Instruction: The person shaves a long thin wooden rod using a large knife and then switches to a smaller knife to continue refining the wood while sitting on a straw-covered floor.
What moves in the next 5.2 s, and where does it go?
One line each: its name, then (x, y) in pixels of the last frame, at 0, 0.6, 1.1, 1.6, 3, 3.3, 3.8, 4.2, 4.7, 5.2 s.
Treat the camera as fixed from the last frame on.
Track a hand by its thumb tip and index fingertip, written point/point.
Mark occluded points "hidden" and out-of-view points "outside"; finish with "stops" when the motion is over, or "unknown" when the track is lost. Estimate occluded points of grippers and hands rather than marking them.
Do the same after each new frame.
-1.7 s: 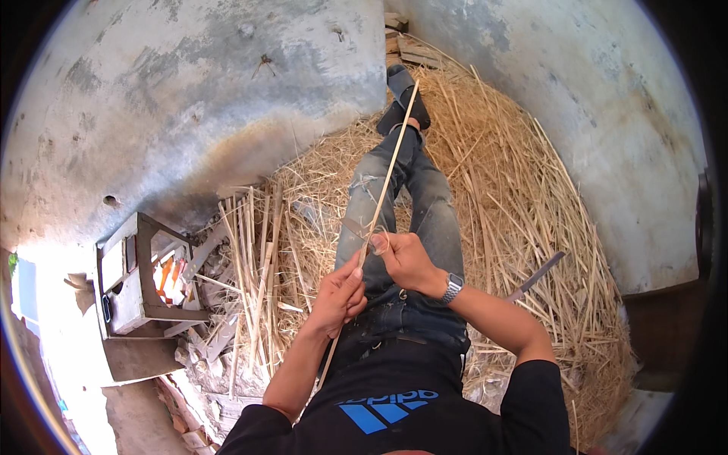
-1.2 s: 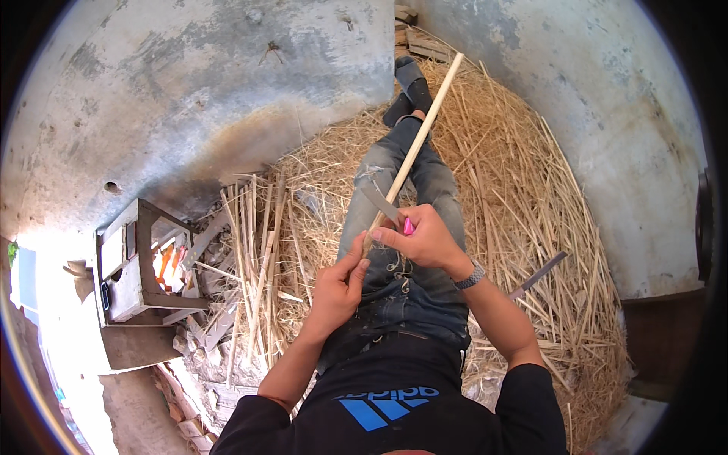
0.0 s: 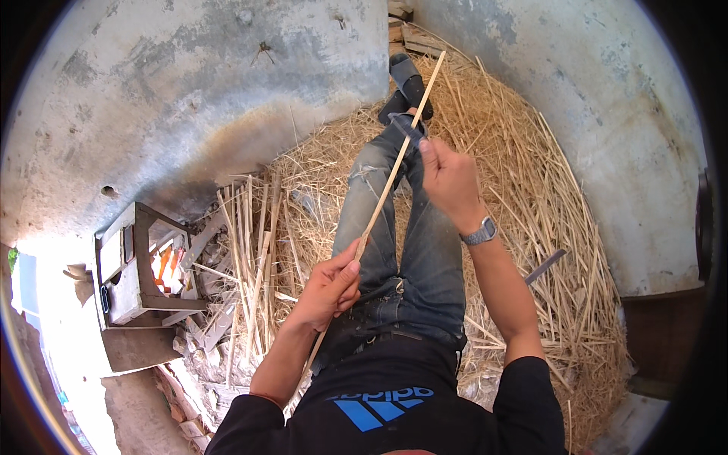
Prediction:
long thin wooden rod: (375, 216) (365, 226) (376, 211) (359, 220) (368, 210) (370, 212) (360, 230) (359, 221) (349, 208) (359, 204)
small pink-handled knife: (415, 136) (359, 230) (389, 212) (422, 183) (376, 181) (384, 165) (375, 187) (393, 152) (351, 214) (370, 211)
left hand: (357, 261)/(366, 239) (352, 257)/(364, 238) (367, 261)/(363, 229) (350, 259)/(346, 231) (357, 259)/(361, 225) (355, 258)/(361, 224) (344, 261)/(359, 231) (339, 256)/(355, 226) (337, 249)/(347, 216) (354, 249)/(351, 212)
right hand: (422, 149)/(431, 167) (368, 233)/(371, 249) (374, 231)/(391, 239) (414, 199)/(423, 211) (383, 186)/(395, 201) (386, 178)/(397, 197) (386, 181)/(399, 197) (389, 179)/(391, 191) (369, 209)/(381, 225) (364, 231)/(386, 235)

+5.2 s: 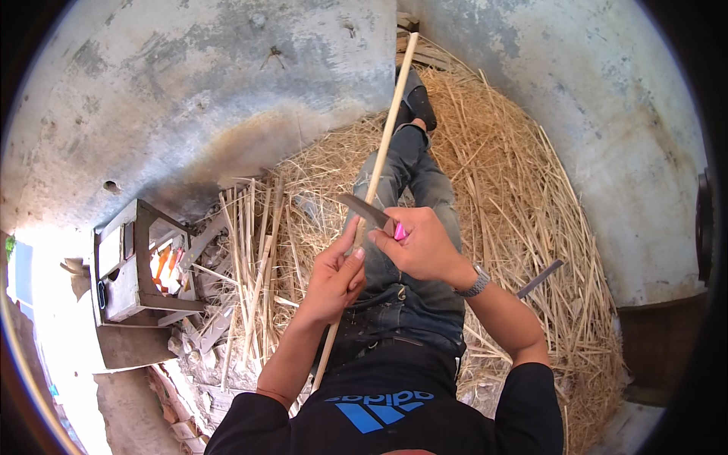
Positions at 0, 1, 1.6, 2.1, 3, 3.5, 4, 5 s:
long thin wooden rod: (366, 210) (390, 228) (377, 225) (378, 215) (368, 209) (361, 210) (369, 208) (366, 219)
small pink-handled knife: (378, 217) (428, 146) (402, 165) (394, 163) (381, 167) (356, 200) (394, 181) (373, 235)
left hand: (361, 254)/(358, 218) (373, 281)/(376, 246) (366, 274)/(367, 237) (363, 269)/(366, 232) (360, 261)/(358, 224) (354, 255)/(356, 223) (349, 262)/(361, 229) (360, 259)/(365, 233)
right hand: (372, 236)/(392, 241) (434, 160)/(440, 180) (398, 190)/(410, 203) (392, 185)/(401, 201) (381, 192)/(400, 205) (371, 205)/(374, 212) (371, 203)/(379, 201) (380, 247)/(397, 249)

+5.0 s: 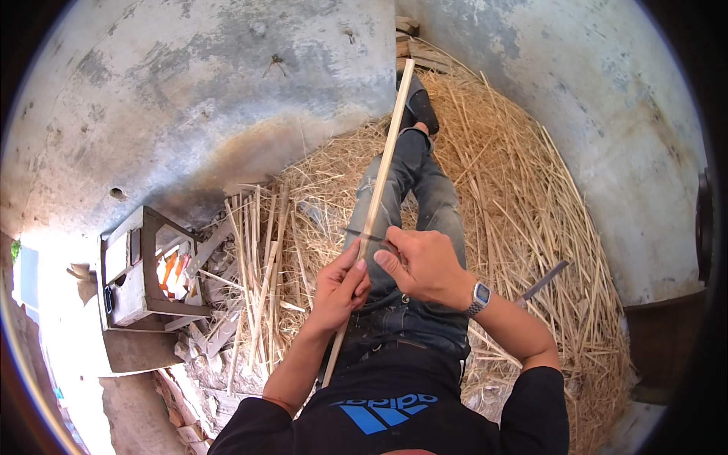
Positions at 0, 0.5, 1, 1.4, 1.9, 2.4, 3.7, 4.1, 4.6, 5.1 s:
long thin wooden rod: (369, 223) (370, 227) (376, 238) (374, 233) (376, 225) (374, 240) (385, 242) (381, 243) (396, 250) (383, 247)
small pink-handled knife: (375, 239) (374, 240) (390, 202) (382, 228) (372, 261) hidden (385, 253) (381, 254) (467, 132) (396, 212)
left hand: (363, 263)/(369, 237) (364, 267)/(372, 248) (364, 281)/(374, 260) (358, 281)/(374, 263) (361, 266)/(367, 234) (354, 278)/(369, 249) (367, 283)/(377, 255) (362, 289)/(372, 259) (364, 306)/(385, 280) (371, 282)/(382, 258)
right hand: (382, 250)/(400, 252) (379, 246)/(400, 245) (406, 200)/(425, 211) (469, 141)/(466, 175) (372, 268)/(401, 267) (393, 207)/(420, 216) (394, 256)/(418, 255) (397, 239)/(419, 245) (456, 139)/(448, 160) (401, 220)/(411, 236)

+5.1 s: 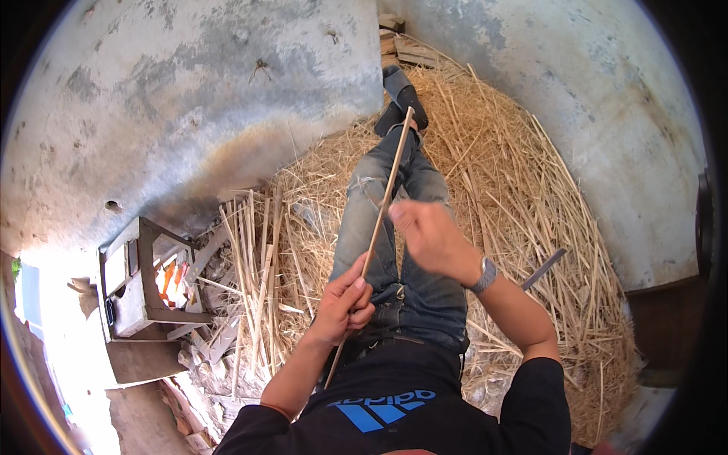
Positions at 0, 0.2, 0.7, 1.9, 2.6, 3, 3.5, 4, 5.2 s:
long thin wooden rod: (373, 243) (366, 244) (357, 244) (362, 249) (374, 252) (365, 246) (369, 256) (362, 265) (379, 257)
small pink-handled knife: (383, 208) (363, 256) (356, 255) (372, 214) (435, 114) (416, 132) (419, 121) (388, 189) (417, 130)
left hand: (362, 279)/(373, 255) (362, 272)/(367, 248) (356, 270)/(364, 274) (357, 285)/(360, 255) (353, 303)/(361, 275) (352, 296)/(358, 264) (358, 297)/(366, 267) (364, 286)/(361, 256) (367, 296)/(370, 264)
right hand: (388, 216)/(400, 231) (368, 256)/(393, 260) (358, 260)/(382, 255) (383, 213)/(406, 217) (438, 127)/(454, 144) (398, 145)/(407, 153) (400, 148)/(400, 160) (391, 204)/(415, 207) (427, 152)/(422, 163)

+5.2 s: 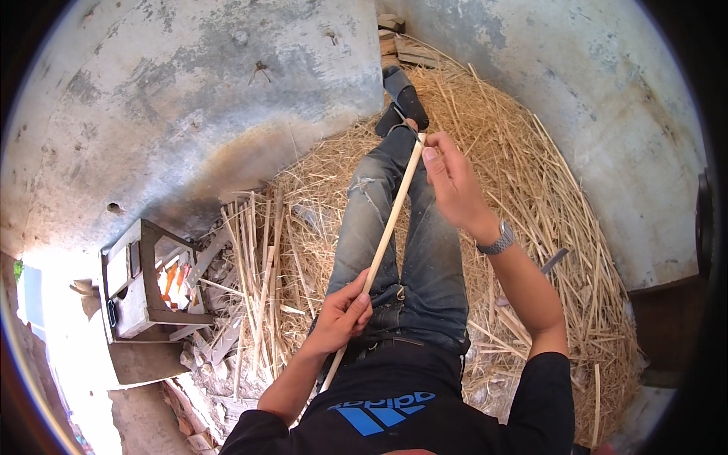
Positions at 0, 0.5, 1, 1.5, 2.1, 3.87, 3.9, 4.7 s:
long thin wooden rod: (378, 259) (372, 258) (362, 257) (361, 250) (350, 251) (352, 249) stops
small pink-handled knife: (414, 131) (391, 174) (355, 228) (383, 143) (336, 246) (368, 186) (374, 177) (378, 207)
left hand: (367, 298)/(369, 266) (362, 290)/(371, 259) (352, 280)/(366, 254) (347, 277)/(364, 250) (347, 277)/(350, 246) (348, 265)/(356, 238) (350, 266)/(357, 238) (366, 279)/(354, 236)
right hand: (424, 153)/(420, 164) (419, 185)/(397, 162) (390, 229)/(359, 213) (398, 184)/(371, 160) (379, 234)/(342, 223) (384, 219)/(357, 203) (389, 209)/(366, 188) (367, 224)/(377, 222)

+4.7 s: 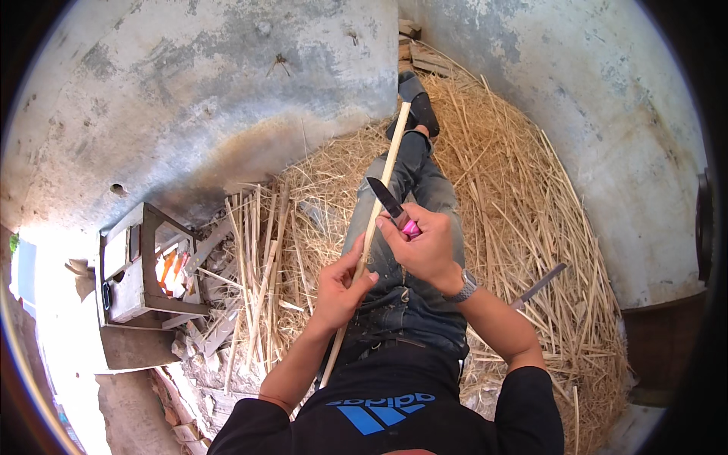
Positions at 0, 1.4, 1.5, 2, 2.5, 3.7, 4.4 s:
long thin wooden rod: (367, 243) (366, 241) (367, 242) (373, 240) (381, 244) (372, 226) (368, 226)
small pink-handled knife: (394, 207) (502, 168) (524, 158) (378, 206) (401, 192) (351, 256) (355, 229)
left hand: (376, 277)/(366, 234) (361, 253)/(372, 239) (363, 253)/(374, 242) (369, 256)/(378, 231) (377, 263)/(384, 237) (357, 261)/(372, 239) (354, 248)/(377, 234)
right hand: (382, 223)/(391, 221) (490, 175)/(494, 177) (505, 167)/(512, 165) (411, 223)/(392, 194) (405, 215)/(393, 187) (392, 258)/(363, 240) (393, 231)/(371, 208)

